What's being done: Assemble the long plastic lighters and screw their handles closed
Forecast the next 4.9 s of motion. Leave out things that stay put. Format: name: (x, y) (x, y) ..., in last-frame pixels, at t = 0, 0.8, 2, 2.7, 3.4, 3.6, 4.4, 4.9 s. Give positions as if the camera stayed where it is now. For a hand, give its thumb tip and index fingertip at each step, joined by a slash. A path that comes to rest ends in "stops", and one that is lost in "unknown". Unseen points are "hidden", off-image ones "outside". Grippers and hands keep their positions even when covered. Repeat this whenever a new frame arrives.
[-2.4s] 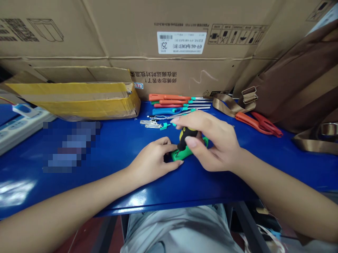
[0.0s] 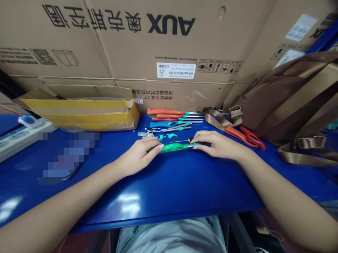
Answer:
green long lighter: (177, 147) (177, 149) (171, 122) stops
orange handle shell half: (239, 135) (239, 135) (239, 135) (239, 135) (239, 135) (239, 135) (239, 135) (229, 130)
left hand: (164, 147)/(162, 154) (171, 147)/(164, 162) (163, 123)/(162, 123) (165, 124)/(162, 121) (163, 121)/(161, 119) (163, 122)/(161, 119) (164, 121)/(163, 123) (178, 164)/(180, 168)
right hand: (193, 149)/(190, 148) (188, 151)/(189, 152) (196, 129)/(190, 125) (187, 137)/(185, 130) (188, 135)/(185, 127) (187, 135)/(185, 128) (191, 133)/(188, 129) (230, 135)/(228, 128)

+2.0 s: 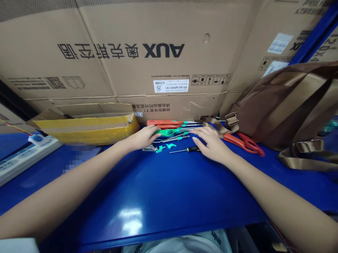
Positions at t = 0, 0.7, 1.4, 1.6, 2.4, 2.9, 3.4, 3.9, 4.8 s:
orange handle shell half: (237, 141) (237, 141) (237, 141) (237, 141) (237, 141) (227, 137) (209, 145) (182, 174) (182, 160)
orange handle shell half: hidden hidden hidden hidden hidden hidden (224, 159) (183, 178) (188, 183)
left hand: (162, 134)/(161, 134) (165, 135)/(162, 132) (162, 132)/(160, 129) (163, 132)/(161, 130) (163, 132)/(163, 134) (177, 175)/(180, 179) (173, 173)/(178, 175) (177, 182)/(179, 166) (177, 182)/(174, 155)
right hand: (194, 139)/(188, 134) (186, 146)/(184, 139) (186, 144)/(184, 136) (186, 144)/(184, 137) (189, 142)/(186, 138) (228, 143)/(226, 135) (207, 151)/(207, 146) (182, 182)/(172, 172) (189, 153)/(188, 157)

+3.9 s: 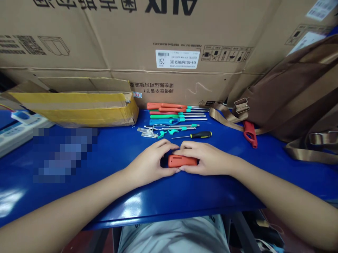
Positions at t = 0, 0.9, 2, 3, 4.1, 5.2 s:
orange handle shell half: (184, 160) (185, 146) (181, 150) (174, 152) (176, 150) (176, 150)
orange handle shell half: (185, 164) (189, 169) (182, 171) (181, 167) stops
metal nozzle tube with wires: (180, 127) (180, 127) (180, 127) (179, 116) (178, 144) (182, 152)
left hand: (178, 168)/(181, 152) (178, 168)/(176, 141) (179, 168)/(180, 159) (168, 151)/(174, 144) (169, 147)/(168, 144) (171, 156)/(170, 149)
right hand: (183, 168)/(173, 157) (193, 139)/(191, 143) (186, 142)/(185, 138) (188, 123)/(186, 121) (188, 146)/(185, 147) (197, 149)/(199, 149)

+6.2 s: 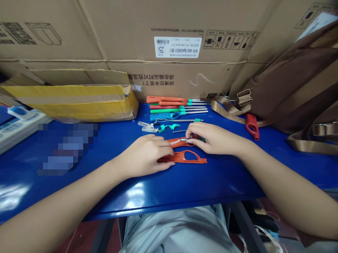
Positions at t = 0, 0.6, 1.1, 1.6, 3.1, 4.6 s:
orange handle shell half: (182, 157) (177, 150) (176, 150) (177, 150) (174, 152) (178, 153)
metal nozzle tube with wires: (185, 140) (194, 148) (195, 152) (194, 151) (192, 152) (198, 151)
left hand: (172, 163)/(171, 159) (167, 156)/(158, 150) (166, 154)/(162, 149) (166, 154)/(162, 149) (170, 161)/(169, 153) (171, 153)/(173, 148)
right hand: (189, 141)/(189, 141) (201, 151)/(201, 150) (199, 155)/(200, 154) (197, 153)/(200, 153) (191, 156)/(189, 156) (180, 125)/(180, 127)

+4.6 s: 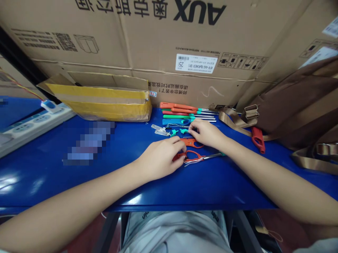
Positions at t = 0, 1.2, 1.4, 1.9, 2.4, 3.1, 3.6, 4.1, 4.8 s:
teal plastic trigger: (184, 131) (187, 153) (187, 154) (188, 156) (187, 153) (187, 152) (194, 152) (198, 150) (198, 152)
left hand: (183, 155)/(184, 152) (187, 151)/(184, 152) (188, 152)/(185, 154) (188, 154)/(186, 155) (187, 151)/(185, 153) (186, 151)/(186, 151) (178, 158)/(175, 159) (177, 160)/(175, 161) (179, 153)/(178, 153)
right hand: (190, 130)/(190, 133) (204, 158)/(207, 159) (203, 159)/(207, 159) (201, 161)/(205, 161) (198, 162)/(203, 160) (195, 153)/(194, 155) (204, 153)/(203, 158) (206, 152)/(210, 156) (210, 160)/(212, 164)

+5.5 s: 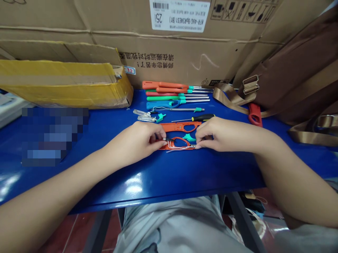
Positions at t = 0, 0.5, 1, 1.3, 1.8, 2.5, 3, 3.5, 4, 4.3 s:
right hand: (196, 147)/(202, 151) (201, 144)/(203, 151) (199, 148)/(203, 149) (197, 149)/(199, 148) (199, 144)/(199, 151) (196, 148)/(198, 150) (194, 148)/(203, 146) (191, 146)/(201, 143) (191, 145)/(192, 145) (185, 153)/(183, 152)

